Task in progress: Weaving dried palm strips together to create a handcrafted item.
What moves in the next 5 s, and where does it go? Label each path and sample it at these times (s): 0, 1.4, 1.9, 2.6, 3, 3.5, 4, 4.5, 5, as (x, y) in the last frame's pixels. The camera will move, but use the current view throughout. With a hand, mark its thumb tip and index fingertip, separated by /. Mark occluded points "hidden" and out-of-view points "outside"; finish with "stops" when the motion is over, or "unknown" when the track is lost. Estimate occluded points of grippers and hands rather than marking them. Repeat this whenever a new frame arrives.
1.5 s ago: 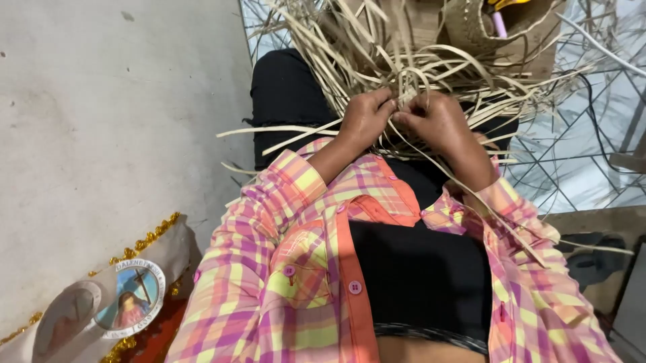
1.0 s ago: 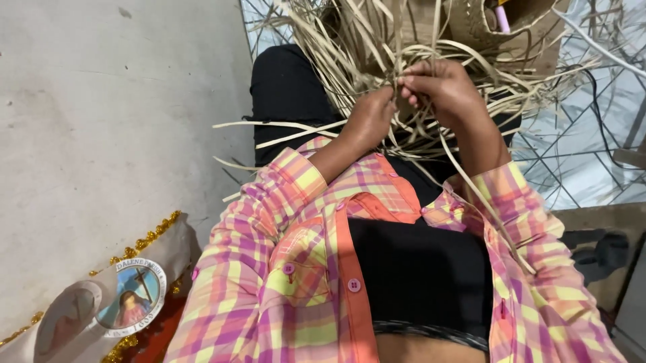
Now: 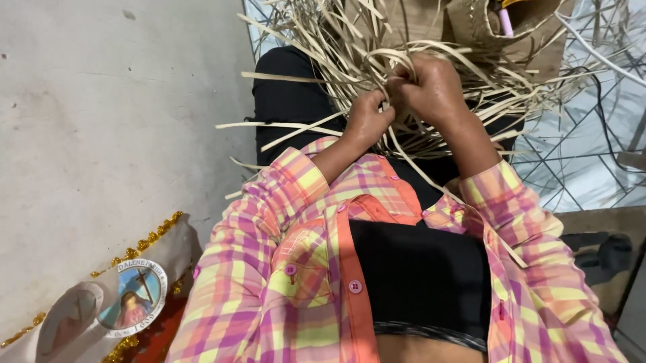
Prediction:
partly woven bundle of dried palm strips: (394, 89) (401, 91) (399, 91) (400, 95) (401, 101) (396, 99) (383, 90) (381, 87) (402, 90)
left hand: (389, 112)/(392, 105) (397, 114)/(388, 118) (388, 111)/(382, 113) (391, 107)/(395, 102) (397, 104)/(394, 102) (398, 104)/(388, 109) (387, 96)/(378, 94) (386, 95)/(378, 95) (389, 59)/(377, 90)
right hand: (395, 86)/(398, 85) (405, 93)/(407, 99) (418, 95)/(414, 76) (423, 85)/(426, 81) (643, 129)/(554, 144) (388, 151)/(397, 154) (391, 91)/(381, 81) (384, 95)/(386, 87) (334, 205)/(325, 197)

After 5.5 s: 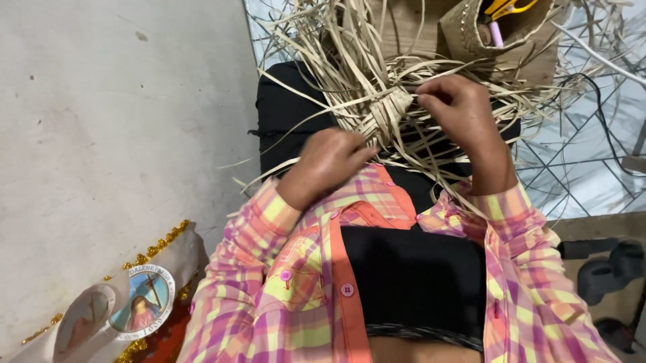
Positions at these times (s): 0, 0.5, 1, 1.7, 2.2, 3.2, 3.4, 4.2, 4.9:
partly woven bundle of dried palm strips: (390, 103) (389, 106) (387, 111) (383, 108) (381, 105) (380, 103) (381, 104) (374, 101) (365, 102)
left hand: (372, 154)/(356, 158) (372, 109)/(370, 109) (366, 112)/(372, 111) (367, 112)/(371, 111) (367, 112)/(370, 113) (368, 118)/(363, 114) (363, 127)/(363, 117) (358, 109)/(358, 117) (357, 123)/(352, 108)
right hand: (418, 103)/(418, 93) (401, 118)/(403, 121) (390, 132)/(403, 126) (387, 123)/(398, 128) (383, 114)/(392, 117) (387, 103)/(397, 109) (387, 112)/(398, 108) (365, 104)/(361, 105) (353, 112)/(345, 83)

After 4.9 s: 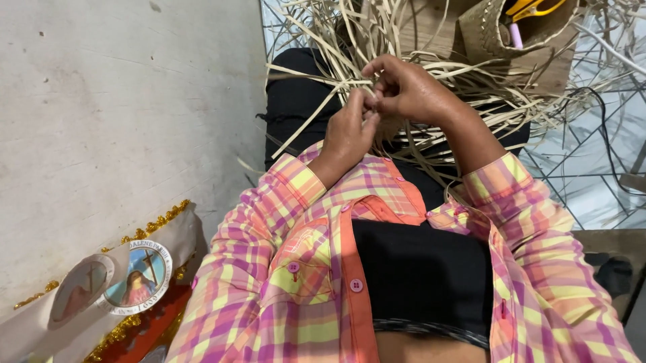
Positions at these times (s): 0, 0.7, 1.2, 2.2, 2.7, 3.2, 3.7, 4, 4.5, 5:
partly woven bundle of dried palm strips: (384, 97) (379, 97) (382, 100) (403, 104) (402, 106) (406, 107) (401, 109) (400, 111) (395, 105) (400, 109)
left hand: (373, 119)/(370, 103) (374, 122)/(373, 126) (377, 117)/(379, 130) (388, 94)/(381, 86) (387, 115)/(386, 116) (387, 120)/(389, 118) (391, 124)/(398, 118) (388, 124)/(394, 120) (391, 126)/(378, 136) (389, 125)/(387, 130)
right hand: (371, 107)/(365, 76) (378, 102)/(372, 74) (397, 124)/(384, 97) (439, 146)/(417, 138) (393, 146)/(403, 137) (458, 136)/(453, 129) (401, 120)/(400, 124) (402, 96)/(401, 99) (394, 115)/(398, 110) (403, 141)/(406, 141)

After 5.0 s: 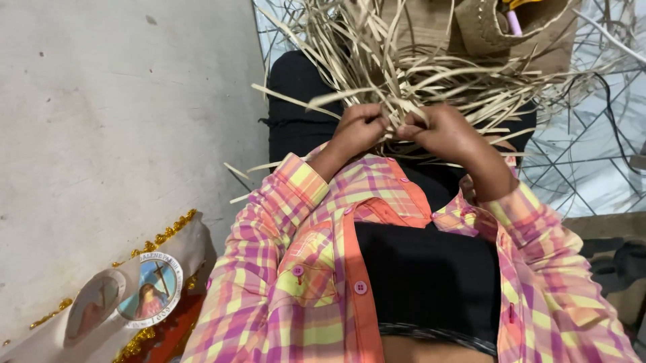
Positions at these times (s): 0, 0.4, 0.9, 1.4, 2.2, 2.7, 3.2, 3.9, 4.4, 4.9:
left hand: (388, 122)/(387, 127) (395, 121)/(391, 123) (389, 115)/(388, 115) (381, 133)/(381, 132) (385, 130)/(379, 139) (393, 120)/(389, 129) (388, 115)/(389, 117) (391, 116)/(385, 118) (395, 119)/(387, 125) (392, 112)/(394, 116)
right hand: (403, 138)/(407, 137) (411, 118)/(410, 106) (401, 129)/(404, 124) (394, 100)/(390, 98) (387, 106)/(389, 106) (402, 144)/(403, 138) (403, 131)/(401, 127) (401, 88)/(397, 88) (407, 110)/(401, 110) (405, 142)/(412, 132)

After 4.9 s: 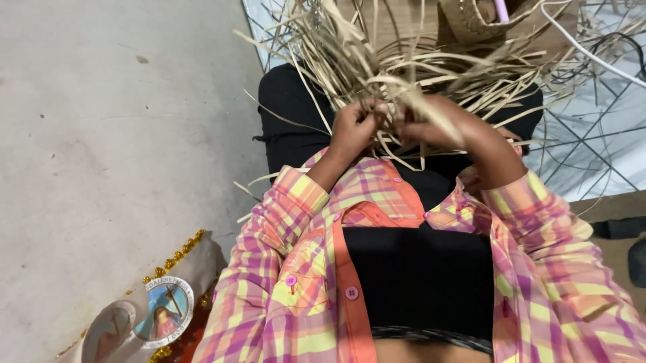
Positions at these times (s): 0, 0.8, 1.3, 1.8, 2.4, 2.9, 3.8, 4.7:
left hand: (383, 110)/(386, 113) (385, 112)/(383, 112) (393, 113)/(385, 116) (392, 119)/(386, 120) (393, 116)/(388, 121) (387, 103)/(382, 111) (332, 82)/(332, 78) (300, 126)/(301, 128)
right hand: (398, 139)/(405, 128) (401, 122)/(400, 115) (413, 87)/(414, 81) (402, 103)/(403, 95) (427, 125)/(432, 123) (475, 159)/(474, 158) (419, 119)/(422, 99) (382, 96)/(367, 68)

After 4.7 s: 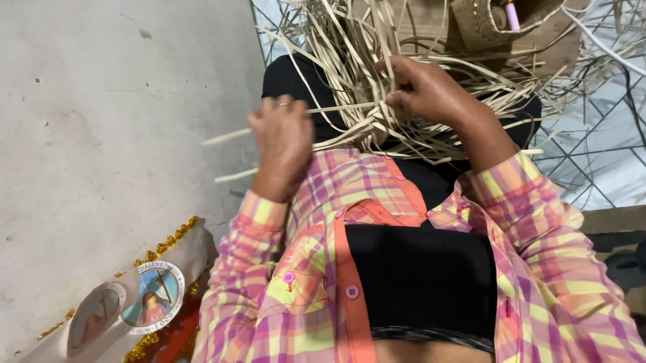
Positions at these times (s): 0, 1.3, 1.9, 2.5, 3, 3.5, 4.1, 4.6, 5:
partly woven bundle of dried palm strips: (384, 109) (381, 93) (383, 98) (385, 93) (378, 95) (377, 98) (377, 98) (375, 98) (380, 98)
left hand: (304, 119)/(303, 121) (381, 93)/(387, 96) (372, 112)/(350, 119) (362, 85)/(358, 92) (371, 101)/(365, 105) (368, 106)/(364, 112) (368, 111)/(365, 113) (372, 116)/(364, 118) (372, 113)/(379, 109)
right hand: (388, 96)/(375, 67) (376, 78)/(379, 78) (300, 163)/(310, 169) (351, 113)/(336, 93) (393, 93)/(358, 64) (388, 99)/(365, 70) (369, 98)/(370, 93) (376, 98)/(373, 94) (387, 130)/(386, 126)

